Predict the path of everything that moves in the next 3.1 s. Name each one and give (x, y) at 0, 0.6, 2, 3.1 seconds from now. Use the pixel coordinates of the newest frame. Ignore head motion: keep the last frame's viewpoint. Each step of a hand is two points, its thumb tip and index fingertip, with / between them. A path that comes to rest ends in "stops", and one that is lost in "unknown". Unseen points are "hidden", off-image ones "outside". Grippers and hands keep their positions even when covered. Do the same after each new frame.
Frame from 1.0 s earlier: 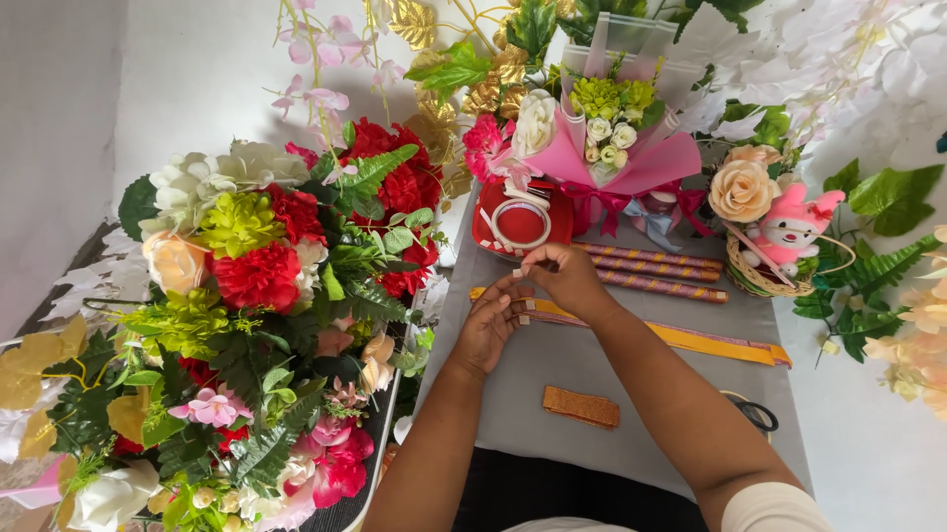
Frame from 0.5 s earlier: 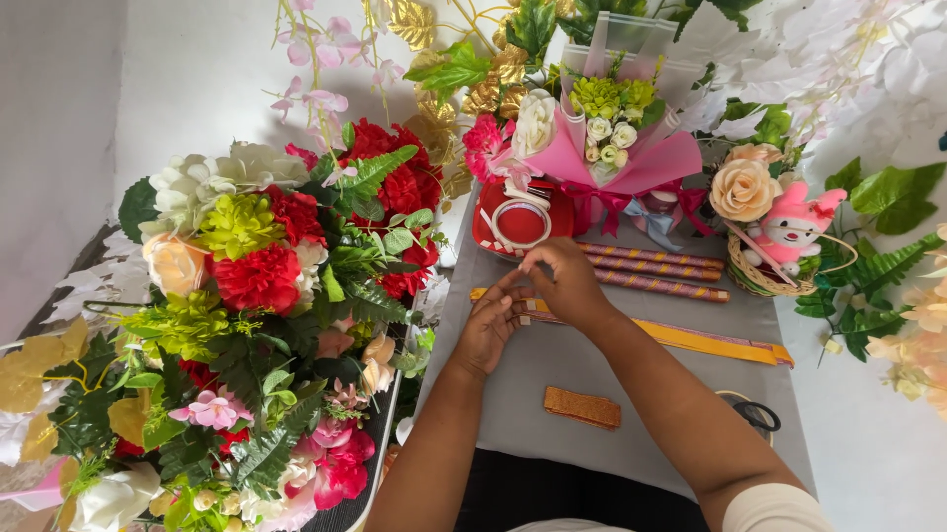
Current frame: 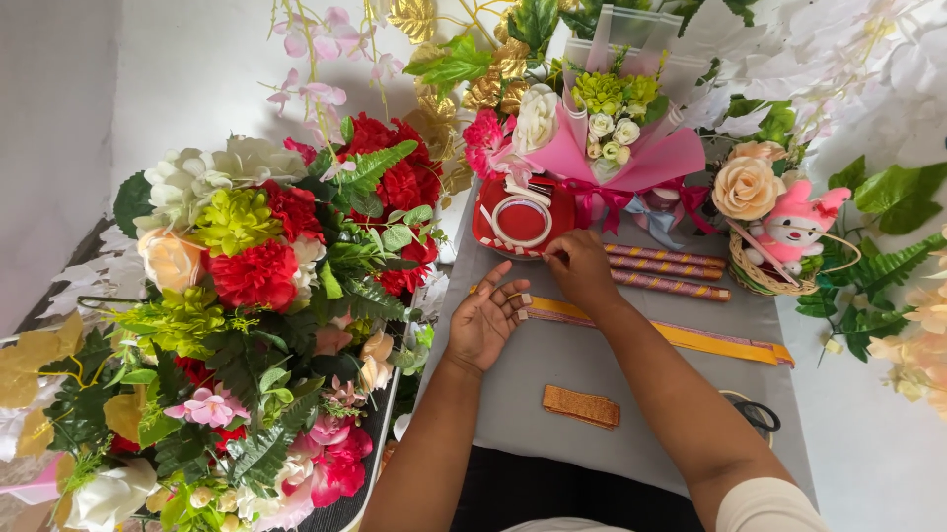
small piece of tape: (527, 299) (527, 292) (555, 255) (551, 249)
small piece of tape: (522, 313) (521, 311) (521, 311) (563, 258)
right hand: (546, 256)/(548, 254) (547, 265)/(547, 255) (557, 256)/(556, 253) (569, 258)/(563, 255)

